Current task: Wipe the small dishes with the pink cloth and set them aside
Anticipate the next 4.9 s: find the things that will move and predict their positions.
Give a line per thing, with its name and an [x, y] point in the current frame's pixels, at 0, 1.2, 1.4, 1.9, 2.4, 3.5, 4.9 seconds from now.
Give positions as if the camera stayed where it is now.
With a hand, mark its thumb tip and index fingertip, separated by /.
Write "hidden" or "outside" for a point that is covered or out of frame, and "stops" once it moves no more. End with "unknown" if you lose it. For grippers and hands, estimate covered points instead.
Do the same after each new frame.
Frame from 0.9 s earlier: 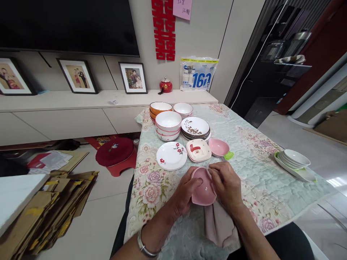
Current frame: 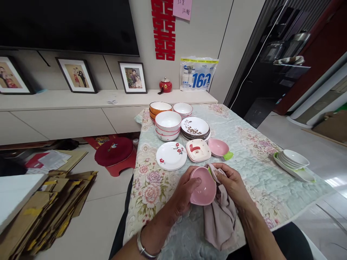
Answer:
small pink bowl with green leaf handle: [203, 186] [205, 192] [203, 187] [203, 186] [196, 179] [196, 179] [207, 183]
pink cloth: [220, 215] [220, 218] [219, 217] [220, 217] [217, 224] [217, 226] [219, 219]
left hand: [202, 179]/[205, 173] [206, 186]/[207, 179] [203, 182]/[205, 175] [202, 183]/[205, 172] [194, 173]/[194, 164] [192, 169]/[191, 166] [200, 173]/[203, 172]
right hand: [213, 170]/[209, 167] [214, 168]/[215, 177] [212, 168]/[212, 174] [214, 168]/[216, 177] [205, 170]/[210, 182] [202, 173]/[200, 179] [212, 172]/[223, 183]

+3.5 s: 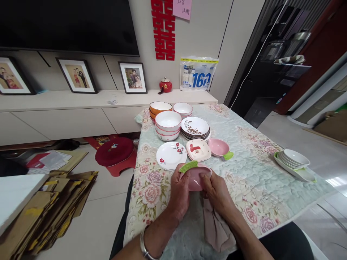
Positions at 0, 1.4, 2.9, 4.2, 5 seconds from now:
small pink bowl with green leaf handle: [196, 178] [207, 182] [197, 185] [208, 182] [213, 187]
pink cloth: [217, 225] [219, 219] [215, 225] [220, 218] [221, 216]
left hand: [192, 169]/[191, 166] [200, 173]/[203, 172] [199, 170]/[205, 165] [193, 166]/[208, 167] [211, 198]/[218, 201]
right hand: [202, 173]/[200, 179] [212, 172]/[222, 182] [202, 179]/[197, 180] [215, 171]/[207, 166] [216, 169]/[212, 170]

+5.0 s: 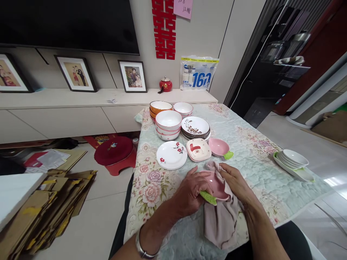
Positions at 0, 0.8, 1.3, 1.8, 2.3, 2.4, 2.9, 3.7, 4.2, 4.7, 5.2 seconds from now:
small pink bowl with green leaf handle: [214, 186] [201, 178] [204, 180] [201, 179] [194, 178] [193, 178] [197, 177] [200, 180] [209, 178] [209, 182] [205, 181]
pink cloth: [221, 215] [218, 214] [218, 215] [217, 218] [215, 223] [216, 223] [218, 220] [218, 219] [219, 211] [218, 215] [217, 219]
left hand: [211, 197]/[219, 200] [206, 178]/[199, 178] [206, 179]/[207, 171] [208, 181]/[206, 167] [202, 173]/[199, 168] [202, 175]/[198, 169] [197, 169]/[198, 165] [208, 179]/[207, 173] [211, 184]/[206, 181] [214, 188]/[207, 186] [215, 188]/[208, 186]
right hand: [216, 168]/[212, 170] [211, 171]/[206, 161] [214, 165]/[209, 161] [208, 168]/[203, 164] [202, 175]/[195, 166] [201, 176]/[192, 168] [210, 173]/[207, 176] [210, 172]/[208, 171] [217, 163]/[213, 162] [218, 164]/[213, 165] [212, 171]/[204, 163]

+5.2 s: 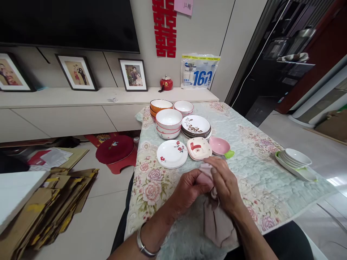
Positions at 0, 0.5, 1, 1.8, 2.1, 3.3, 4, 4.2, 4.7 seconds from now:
small pink bowl with green leaf handle: [205, 180] [210, 177] [207, 182] [209, 179] [204, 172] [197, 166] [198, 169] [199, 168] [201, 168]
pink cloth: [217, 218] [220, 213] [219, 214] [219, 213] [217, 214] [213, 218] [214, 216] [214, 217] [216, 210]
left hand: [215, 187]/[208, 186] [209, 182]/[206, 180] [215, 189]/[208, 186] [214, 190]/[206, 186] [206, 180]/[204, 175] [201, 171]/[199, 165] [203, 173]/[202, 167] stops
right hand: [213, 170]/[204, 162] [221, 162]/[213, 161] [215, 169]/[207, 160] [220, 165]/[210, 158] [219, 166]/[211, 156] [209, 175]/[205, 175] [213, 171]/[208, 171] [211, 174]/[207, 175] [222, 168]/[217, 167]

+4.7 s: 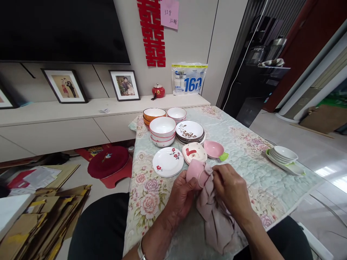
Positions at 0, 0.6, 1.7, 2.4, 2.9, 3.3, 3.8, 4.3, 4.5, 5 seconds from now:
small pink bowl with green leaf handle: [197, 173] [200, 183] [207, 181] [203, 180] [199, 179] [200, 175] [204, 185] [196, 175] [199, 178] [193, 173]
pink cloth: [215, 214] [219, 217] [221, 213] [217, 217] [216, 220] [217, 217] [218, 219] [218, 215] [217, 215] [213, 225]
left hand: [199, 180]/[198, 173] [208, 190]/[206, 183] [206, 187]/[204, 180] [206, 186]/[200, 186] [205, 186]/[200, 186] [197, 180]/[197, 169] [205, 186]/[207, 180] [194, 175]/[196, 164] [198, 179]/[201, 171] [195, 177]/[199, 167]
right hand: [217, 171]/[212, 170] [210, 172]/[207, 173] [216, 163]/[212, 164] [214, 163]/[204, 164] [209, 171]/[201, 160] [212, 164]/[206, 169] [212, 165]/[208, 164] [213, 165]/[211, 164] [213, 167]/[210, 166] [203, 179]/[197, 176]

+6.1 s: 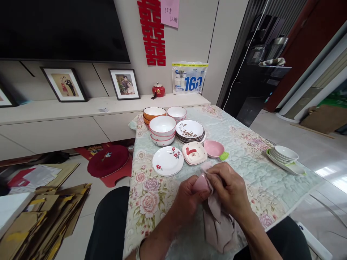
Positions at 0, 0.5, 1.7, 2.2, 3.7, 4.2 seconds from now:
small pink bowl with green leaf handle: [201, 185] [198, 179] [203, 184] [197, 179] [195, 174] [196, 174]
left hand: [212, 192]/[205, 193] [206, 186]/[203, 183] [209, 187]/[204, 189] [204, 183]/[200, 185] [195, 175]/[194, 173] [195, 175]/[194, 172]
right hand: [210, 174]/[206, 175] [209, 171]/[209, 173] [214, 168]/[211, 166] [206, 176]/[199, 173] [211, 169]/[209, 169] [211, 167]/[211, 168]

